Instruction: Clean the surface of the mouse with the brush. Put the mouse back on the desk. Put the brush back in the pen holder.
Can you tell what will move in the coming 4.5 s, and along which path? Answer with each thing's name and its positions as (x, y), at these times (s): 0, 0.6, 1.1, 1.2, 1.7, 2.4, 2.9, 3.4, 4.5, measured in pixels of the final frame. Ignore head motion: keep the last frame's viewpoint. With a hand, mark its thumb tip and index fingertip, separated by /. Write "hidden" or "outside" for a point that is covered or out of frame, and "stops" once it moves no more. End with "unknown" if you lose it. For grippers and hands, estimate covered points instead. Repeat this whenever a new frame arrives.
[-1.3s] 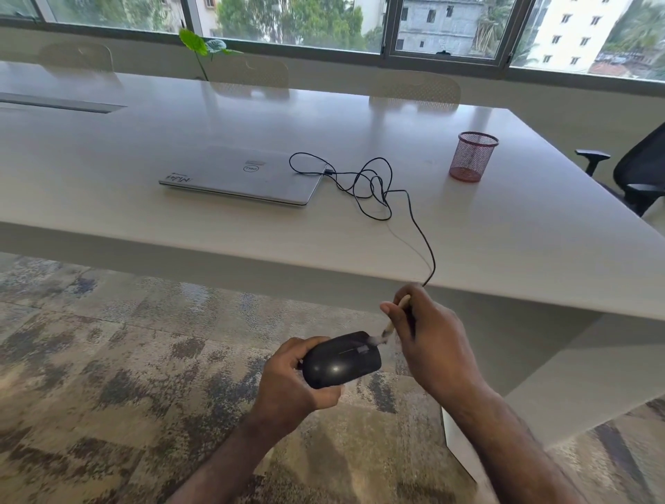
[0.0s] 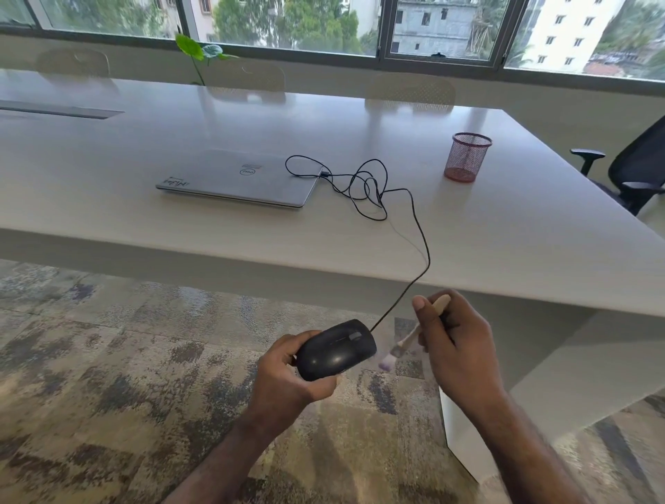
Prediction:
black wired mouse: (336, 350) (346, 275) (382, 237) (385, 234) (404, 224) (408, 216) (408, 220) stops
small wooden-handled brush: (412, 333) (419, 276) (425, 237) (429, 231) (438, 212) (436, 206) (449, 205) (493, 146) (471, 147)
left hand: (338, 383)/(332, 335) (368, 299)/(335, 269) (414, 247)/(370, 234) (419, 242)/(375, 229) (426, 238)/(398, 220) (427, 229)/(397, 222) (421, 233)/(389, 207) (386, 218)/(366, 197) (387, 221)/(367, 195)
right hand: (419, 295)/(421, 320) (425, 286)/(420, 274) (423, 247)/(414, 237) (427, 243)/(417, 234) (436, 224)/(426, 216) (434, 213)/(425, 208) (449, 198)/(437, 209) (503, 150)/(498, 145) (484, 129)/(490, 120)

